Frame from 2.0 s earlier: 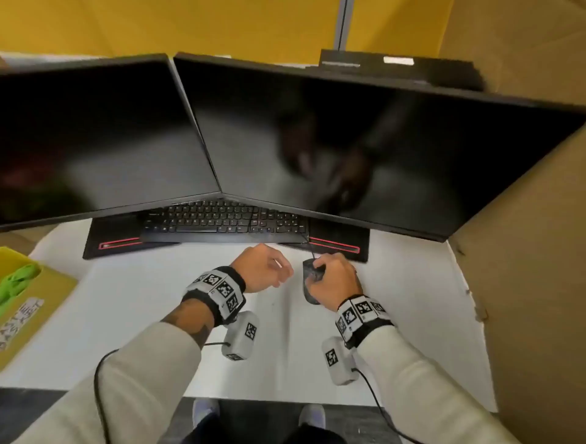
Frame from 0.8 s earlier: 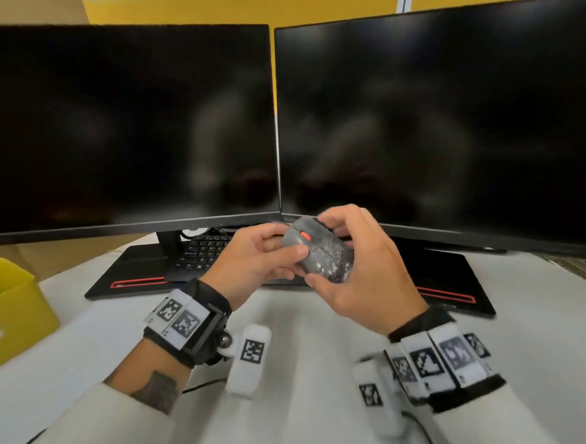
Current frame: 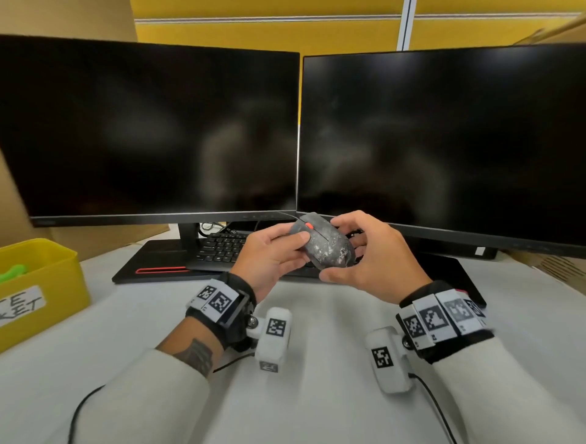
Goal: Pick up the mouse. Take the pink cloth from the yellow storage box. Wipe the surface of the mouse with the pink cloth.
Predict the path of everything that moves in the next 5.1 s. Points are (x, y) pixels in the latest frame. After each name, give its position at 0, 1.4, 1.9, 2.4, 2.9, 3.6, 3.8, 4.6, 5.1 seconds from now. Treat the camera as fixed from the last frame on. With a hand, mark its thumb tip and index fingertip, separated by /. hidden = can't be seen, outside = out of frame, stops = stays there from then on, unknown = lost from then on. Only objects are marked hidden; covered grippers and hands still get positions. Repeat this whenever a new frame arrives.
dark grey wired mouse with red wheel: (323, 242) (215, 244) (214, 245) (226, 239) (272, 208) (281, 203) (271, 213) (264, 230) (267, 233)
pink cloth: hidden outside outside outside (161, 211) (303, 276) (304, 265) (321, 272) (323, 264)
left hand: (306, 237)/(311, 229) (5, 225)/(18, 231) outside outside (141, 191)/(154, 181) (295, 207)/(306, 219) (284, 218)/(294, 224) (274, 237)/(290, 236) (278, 240)/(288, 240)
right hand: (319, 279)/(329, 225) (209, 272)/(221, 229) (208, 273)/(219, 231) (219, 267)/(232, 225) (260, 231)/(282, 197) (271, 230)/(296, 197) (281, 237)/(292, 210) (323, 223)/(326, 244) (338, 223)/(319, 218)

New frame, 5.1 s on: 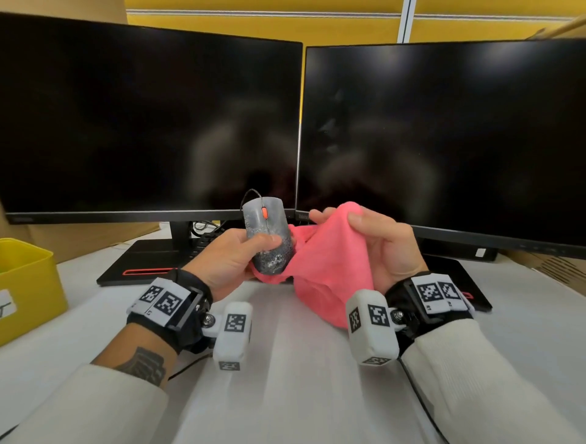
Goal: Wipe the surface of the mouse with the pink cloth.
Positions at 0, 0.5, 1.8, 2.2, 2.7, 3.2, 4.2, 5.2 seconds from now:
dark grey wired mouse with red wheel: (267, 233) (278, 236) (289, 259) (290, 261) (287, 260) (286, 263) (286, 263) (283, 242)
pink cloth: (330, 265) (328, 268) (322, 268) (324, 269) (321, 272) (320, 274) (321, 270) (327, 262)
left hand: (279, 239)/(289, 240) (294, 247)/(304, 247) (311, 276)/(312, 288) (309, 279)/(309, 289) (308, 279)/(308, 288) (309, 285)/(308, 290) (308, 280)/(308, 287) (305, 261)/(299, 262)
right hand: (345, 221)/(324, 216) (341, 227)/(320, 219) (308, 235)/(319, 224) (309, 238)/(317, 226) (309, 236)/(313, 227) (311, 232)/(307, 237) (310, 231)/(306, 229) (332, 218)/(316, 206)

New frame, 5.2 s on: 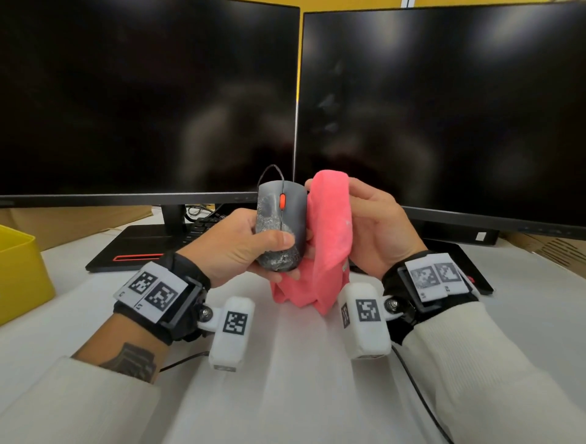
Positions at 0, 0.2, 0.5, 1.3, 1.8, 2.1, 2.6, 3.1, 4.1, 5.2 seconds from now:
dark grey wired mouse with red wheel: (280, 224) (284, 232) (283, 232) (281, 219) (285, 216) (283, 218) (282, 212) (280, 211) (286, 215) (288, 226)
pink cloth: (327, 244) (320, 253) (318, 258) (312, 256) (312, 263) (307, 264) (310, 264) (310, 266) (313, 268) (324, 250)
left hand: (303, 244)/(297, 245) (305, 246)/(310, 249) (301, 248)/(304, 249) (278, 186)/(313, 220) (280, 187)/(320, 220) (281, 192)/(310, 225) (300, 256)/(305, 229) (296, 266)/(304, 227) (307, 262)/(308, 210) (308, 224)/(309, 224)
right hand: (331, 198)/(315, 185) (313, 207)/(307, 199) (309, 230)/(302, 209) (303, 221)/(298, 208) (299, 231)/(299, 217) (298, 249)/(295, 219) (306, 231)/(299, 220) (306, 246)/(296, 215) (299, 251)/(290, 216) (324, 191)/(314, 211)

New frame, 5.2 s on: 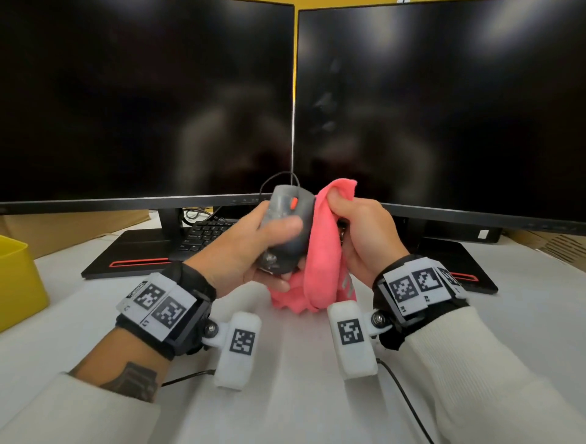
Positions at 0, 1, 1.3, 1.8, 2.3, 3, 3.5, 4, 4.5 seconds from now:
dark grey wired mouse with red wheel: (287, 228) (282, 219) (284, 216) (284, 215) (282, 216) (276, 212) (283, 215) (293, 218) (293, 229)
pink cloth: (324, 252) (306, 275) (306, 274) (305, 275) (307, 277) (306, 278) (308, 277) (311, 277) (316, 269)
left hand: (306, 225)/(308, 225) (256, 171)/(313, 203) (259, 170)/(318, 210) (261, 171)/(315, 207) (259, 171)/(312, 205) (244, 165)/(302, 194) (256, 169)/(310, 202) (273, 178)/(323, 204) (280, 174)/(339, 204)
right hand: (323, 191)/(313, 212) (286, 261)/(283, 232) (280, 240)/(284, 232) (280, 241)/(287, 237) (285, 243)/(288, 239) (287, 255)/(287, 235) (285, 248)/(287, 236) (288, 242)/(295, 242) (305, 217)/(306, 234)

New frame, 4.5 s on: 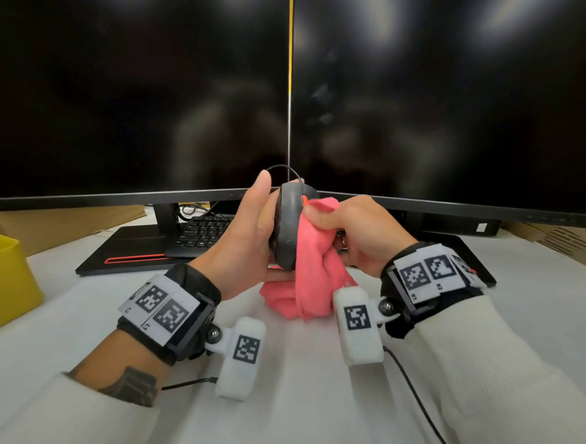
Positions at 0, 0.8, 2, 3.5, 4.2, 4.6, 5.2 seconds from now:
dark grey wired mouse with red wheel: (289, 222) (288, 249) (273, 204) (289, 184) (290, 215) (288, 236) (290, 252)
pink cloth: (313, 264) (314, 271) (319, 248) (293, 261) (312, 250) (315, 253) (323, 249)
left hand: (275, 167)/(336, 197) (296, 190)/(345, 215) (303, 256)/(292, 187) (283, 218)/(292, 234) (292, 231)/(302, 200) (287, 240)/(301, 206) (303, 262)/(321, 248)
right hand: (302, 211)/(303, 228) (290, 216)/(299, 231) (352, 169)/(317, 201) (291, 205)/(289, 204) (320, 185)/(315, 178) (319, 202)/(307, 198) (329, 185)/(331, 209)

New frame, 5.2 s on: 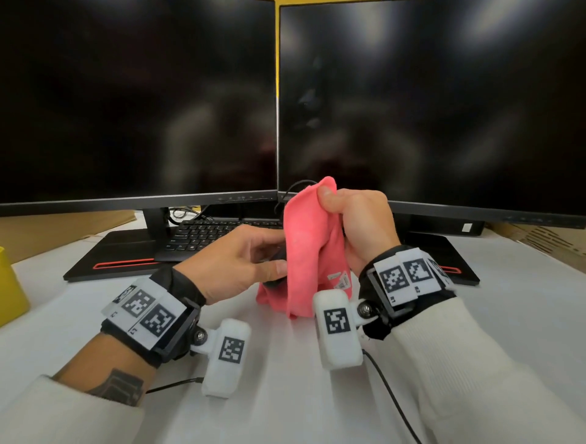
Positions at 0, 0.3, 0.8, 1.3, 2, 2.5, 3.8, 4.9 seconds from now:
dark grey wired mouse with red wheel: (278, 255) (280, 254) (277, 225) (272, 217) (283, 233) (283, 235) (274, 206) (272, 219)
pink cloth: (311, 251) (317, 240) (310, 255) (301, 253) (305, 256) (307, 259) (293, 274) (295, 272)
left hand: (291, 264)/(309, 250) (288, 254)/(301, 224) (268, 229)/(283, 205) (272, 216)/(291, 197) (277, 236)/(291, 205) (276, 238)/(292, 206) (268, 222)/(283, 199) (268, 219)/(286, 197)
right hand: (316, 188)/(319, 212) (340, 188)/(341, 205) (349, 206)/(334, 195) (301, 213)/(309, 204) (305, 201)/(319, 203) (295, 209)/(307, 198) (267, 222)/(275, 220) (280, 208)/(299, 228)

